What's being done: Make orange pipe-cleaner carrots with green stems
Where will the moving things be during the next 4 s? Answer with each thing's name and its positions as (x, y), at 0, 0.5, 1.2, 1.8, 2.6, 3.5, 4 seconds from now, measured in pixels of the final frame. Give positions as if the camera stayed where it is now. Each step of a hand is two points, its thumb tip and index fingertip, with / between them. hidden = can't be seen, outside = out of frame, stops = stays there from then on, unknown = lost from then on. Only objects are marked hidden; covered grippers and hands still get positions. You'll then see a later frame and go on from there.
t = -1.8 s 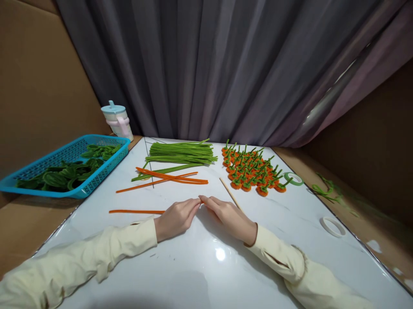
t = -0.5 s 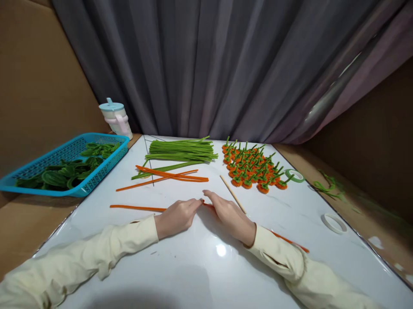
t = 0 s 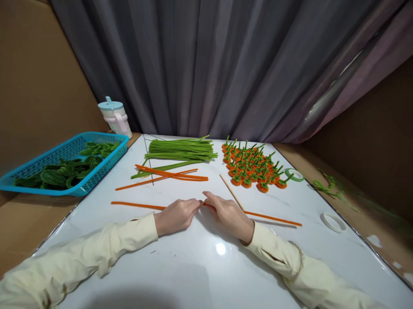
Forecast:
orange pipe cleaner: (156, 207) (160, 206) (156, 205) (158, 198) (161, 203) (158, 201) hidden
orange pipe cleaner: (255, 215) (257, 218) (253, 218) (255, 225) (253, 223) (258, 220) (213, 184)
left hand: (196, 209)/(202, 210) (196, 211)/(202, 211) (199, 211)/(198, 213) (200, 214)/(197, 213) (190, 213)/(197, 215) (196, 211)/(191, 210) (172, 201)/(165, 210)
right hand: (210, 206)/(202, 192) (213, 208)/(203, 190) (212, 207)/(203, 197) (210, 213)/(199, 205) (208, 217)/(195, 205) (212, 210)/(199, 200) (264, 166)/(256, 165)

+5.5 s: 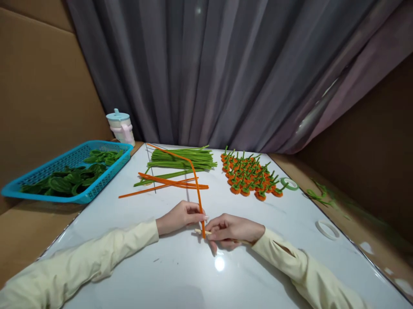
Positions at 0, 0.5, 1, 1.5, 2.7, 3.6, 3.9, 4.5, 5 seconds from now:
orange pipe cleaner: (197, 189) (197, 186) (193, 182) (188, 180) (202, 190) stops
wooden stick: (209, 233) (212, 229) (212, 226) (211, 226) (244, 228) (244, 220) (246, 218) (241, 211) (245, 214)
left hand: (209, 219)/(204, 222) (208, 215)/(203, 222) (203, 215)/(200, 222) (203, 212)/(200, 218) (210, 216)/(199, 226) (206, 209)/(200, 231) (209, 210)/(204, 233) (211, 215)/(213, 225) (213, 220)/(208, 229)
right hand: (211, 238)/(207, 242) (206, 239)/(216, 243) (200, 231)/(202, 230) (204, 227)/(209, 233) (211, 236)/(203, 227) (215, 234)/(204, 222) (214, 228)/(206, 219) (215, 223)/(209, 214) (213, 223)/(210, 217)

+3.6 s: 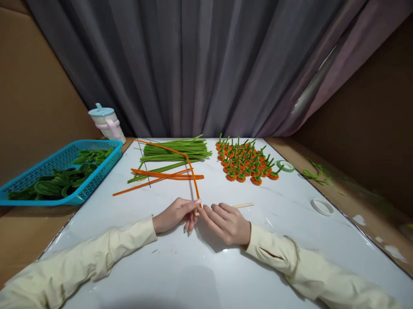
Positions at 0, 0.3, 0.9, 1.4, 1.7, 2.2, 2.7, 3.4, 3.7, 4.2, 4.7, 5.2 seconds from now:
orange pipe cleaner: (161, 147) (161, 146) (163, 146) (162, 146) (162, 146) (162, 144) (163, 149) (164, 150) (164, 151) (165, 158) (212, 169) (214, 182)
orange pipe cleaner: (194, 179) (196, 176) (196, 179) (197, 179) (197, 179) (194, 172) (199, 178) (200, 179) (201, 181) (194, 180) (246, 188) (203, 198)
wooden stick: (236, 206) (238, 204) (233, 197) (238, 200) (239, 202) (225, 190) (234, 212) (231, 194) (228, 191) (217, 182) (217, 190) (219, 201)
left hand: (200, 199)/(195, 221) (203, 199)/(199, 222) (205, 204)/(208, 213) (207, 209)/(204, 218) (208, 210)/(206, 219) (200, 197)/(198, 207) (201, 209)/(198, 220) (190, 205)/(200, 202) (192, 206)/(200, 204) (192, 203)/(197, 203) (194, 205)/(195, 210) (190, 200)/(192, 205)
right hand: (210, 222)/(199, 211) (209, 217)/(201, 208) (210, 212)/(203, 203) (208, 211)/(205, 206) (209, 212)/(205, 206) (211, 209)/(207, 194) (205, 211)/(199, 209) (202, 203)/(197, 208) (202, 203)/(197, 204) (199, 201)/(201, 214) (208, 207)/(209, 211) (217, 194)/(208, 202)

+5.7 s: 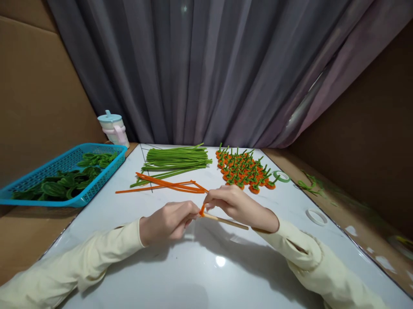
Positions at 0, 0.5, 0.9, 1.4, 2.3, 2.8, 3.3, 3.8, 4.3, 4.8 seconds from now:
orange pipe cleaner: (201, 187) (202, 196) (207, 192) (216, 195) (211, 195) (209, 196) (208, 196) (205, 195) (234, 231) (257, 271)
orange pipe cleaner: (203, 209) (206, 209) (205, 202) (202, 203) (204, 223) (203, 227) (205, 222) (224, 219) (214, 220) (216, 247)
wooden stick: (224, 221) (212, 213) (208, 207) (203, 200) (232, 246) (225, 232) (226, 225) (218, 218) (230, 210) (213, 194)
left hand: (188, 213)/(198, 221) (193, 213)/(202, 211) (201, 192)/(199, 214) (201, 196)/(197, 210) (193, 224)/(206, 228) (194, 226)/(207, 227) (196, 226)/(207, 224) (195, 218)/(211, 214) (191, 204)/(202, 204) (189, 197)/(197, 198)
right hand: (206, 201)/(207, 210) (209, 207)/(215, 214) (218, 204)/(208, 207) (209, 207)/(204, 202) (204, 218)/(206, 225) (204, 224)/(206, 232) (209, 219)/(207, 227) (207, 214)/(210, 222) (200, 209)/(199, 222) (197, 211)/(205, 234)

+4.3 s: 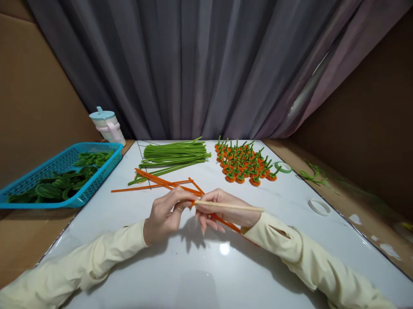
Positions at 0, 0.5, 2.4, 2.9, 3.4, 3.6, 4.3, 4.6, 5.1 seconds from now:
orange pipe cleaner: (232, 227) (258, 268) hidden hidden hidden (323, 280) (265, 246) (265, 257) (253, 267)
orange pipe cleaner: (212, 216) (215, 244) hidden hidden (339, 205) (313, 202) (205, 194) (203, 198) (211, 205)
wooden stick: (228, 206) (211, 189) hidden hidden (311, 191) (230, 199) (215, 199) (215, 201) (234, 204)
small bunch of orange pipe cleaners: (166, 184) (166, 184) (169, 182) (173, 165) (169, 168) stops
left hand: (188, 201)/(199, 201) (187, 193)/(195, 195) (169, 180)/(171, 179) (178, 166)/(178, 160) (185, 160)/(190, 165) (206, 178)/(219, 187) (198, 192)/(199, 201) (196, 197)/(204, 192) (188, 196)/(211, 190)
right hand: (197, 205)/(197, 218) (194, 208)/(203, 230) unknown

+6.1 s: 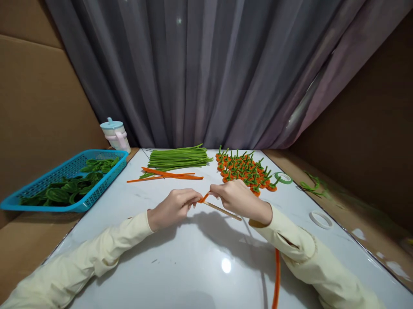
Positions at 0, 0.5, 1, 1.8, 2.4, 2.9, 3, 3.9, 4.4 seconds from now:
orange pipe cleaner: (277, 276) (299, 288) (298, 295) (292, 292) (291, 295) (292, 298) (292, 299) (281, 291) (288, 299)
orange pipe cleaner: (205, 197) (206, 198) (204, 198) (205, 205) (205, 202) (206, 205) (206, 204) (199, 212) (197, 199)
wooden stick: (221, 210) (217, 203) (210, 203) (212, 212) (211, 208) (212, 209) (212, 209) (229, 224) (222, 194)
left hand: (192, 198)/(202, 203) (195, 200)/(205, 197) (201, 203)/(209, 195) (197, 210)/(206, 209) (199, 204)/(196, 212) (201, 208)/(197, 211) (199, 207)/(197, 211) (190, 207)/(198, 212) (188, 198)/(204, 192)
right hand: (217, 194)/(214, 196) (205, 192)/(213, 204) (208, 193)/(215, 204) (204, 198)/(213, 212) (210, 197)/(212, 207) (211, 199)/(214, 210) (210, 198)/(214, 210) (195, 209)/(203, 221) (196, 199)/(197, 216)

